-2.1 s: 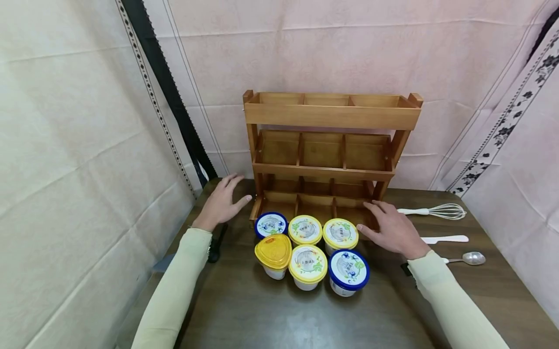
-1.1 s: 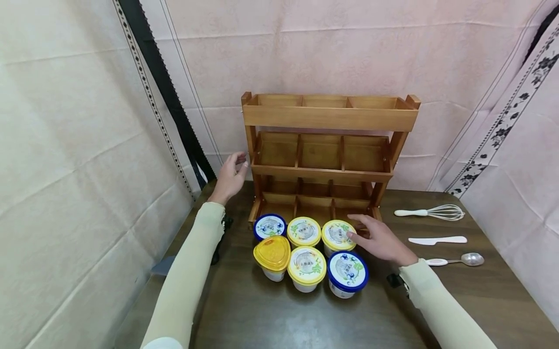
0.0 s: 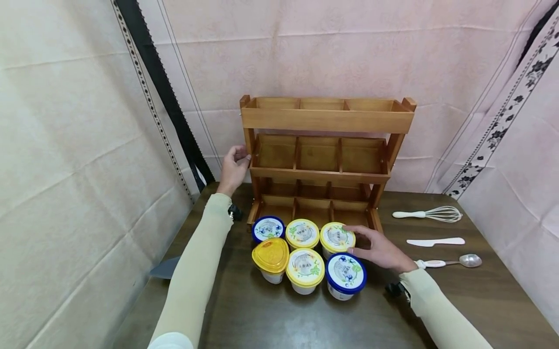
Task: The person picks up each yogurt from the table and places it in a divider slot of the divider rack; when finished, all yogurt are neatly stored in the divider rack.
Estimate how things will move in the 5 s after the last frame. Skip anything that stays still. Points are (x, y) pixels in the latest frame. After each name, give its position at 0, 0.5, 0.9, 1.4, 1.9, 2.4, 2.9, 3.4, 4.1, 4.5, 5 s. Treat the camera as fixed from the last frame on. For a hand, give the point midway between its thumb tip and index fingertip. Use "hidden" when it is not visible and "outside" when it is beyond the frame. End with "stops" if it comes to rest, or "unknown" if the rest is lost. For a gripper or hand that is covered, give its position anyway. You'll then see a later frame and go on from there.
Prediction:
yogurt cup with round yellow-rimmed lid: (337, 240) (338, 239) (342, 232) (352, 212) stops
right hand: (343, 239) (344, 238) (348, 230) (359, 210) (364, 207) (360, 213) (360, 213) (364, 215) (350, 243) (349, 264) (348, 275)

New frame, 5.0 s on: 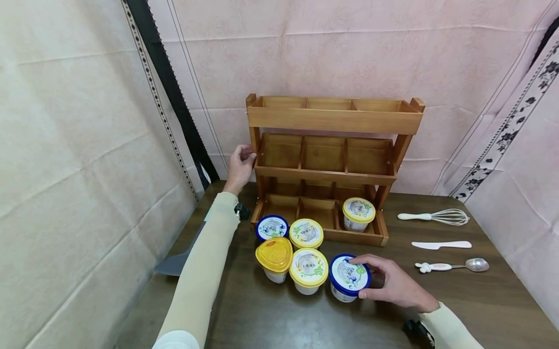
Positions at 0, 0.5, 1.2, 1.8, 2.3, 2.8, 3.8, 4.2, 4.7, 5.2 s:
yogurt cup with round blue-rimmed lid: (349, 277) (352, 266) (349, 227) (339, 207) (327, 203) (321, 204) (322, 209) stops
right hand: (352, 276) (357, 263) (353, 225) (341, 206) (328, 201) (321, 204) (322, 214) (321, 221) (314, 234) (311, 239)

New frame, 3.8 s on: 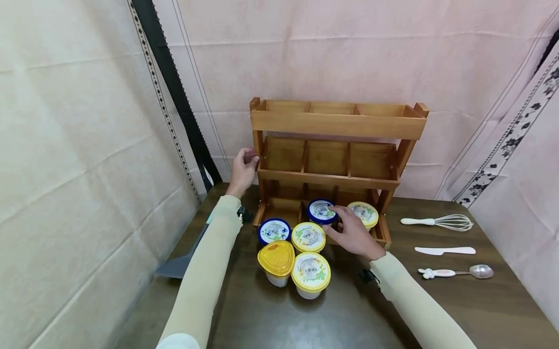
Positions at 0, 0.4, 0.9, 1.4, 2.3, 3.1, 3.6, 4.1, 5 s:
yogurt cup with round yellow-rimmed lid: (308, 238) (308, 238) (308, 238) (308, 239) (310, 228) (297, 205) (287, 201) (281, 202) (281, 207)
right hand: (324, 218) (323, 225) (316, 237) (313, 243) (316, 229) (302, 205) (291, 200) (285, 202) (284, 206)

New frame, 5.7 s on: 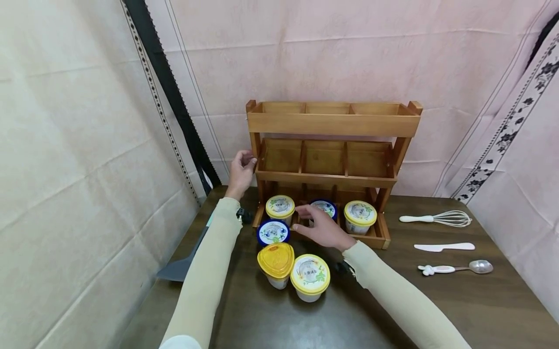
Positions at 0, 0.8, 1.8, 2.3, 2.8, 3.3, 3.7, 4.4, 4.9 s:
yogurt cup with round yellow-rimmed lid: (309, 277) (309, 277) (311, 278) (320, 261) (336, 230) (348, 203) (359, 179) (366, 155) (366, 157)
right hand: (292, 219) (309, 258) (312, 274) (322, 257) (338, 229) (352, 200) (362, 175) (368, 150) (366, 158)

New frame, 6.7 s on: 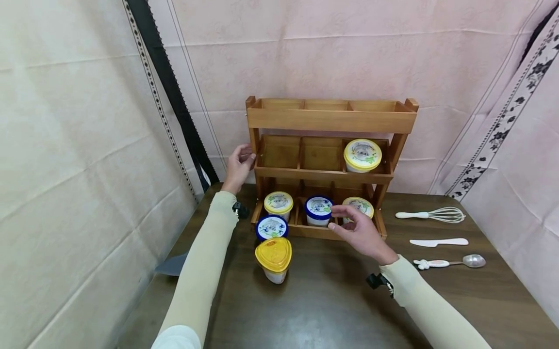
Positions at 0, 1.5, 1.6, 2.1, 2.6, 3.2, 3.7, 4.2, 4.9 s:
yogurt cup with triangular yellow lid: (273, 259) (272, 260) (272, 260) (274, 252) (284, 227) (304, 185) (318, 159) (320, 153) (321, 152)
right hand: (329, 217) (273, 262) (273, 262) (276, 253) (287, 228) (307, 186) (319, 165) (320, 158) (321, 152)

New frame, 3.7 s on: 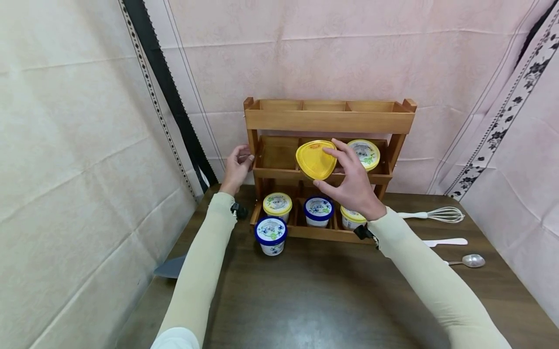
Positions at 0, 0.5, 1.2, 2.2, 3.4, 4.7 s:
right hand: (318, 167) (319, 159) (320, 153) (317, 178) (270, 228) (266, 226)

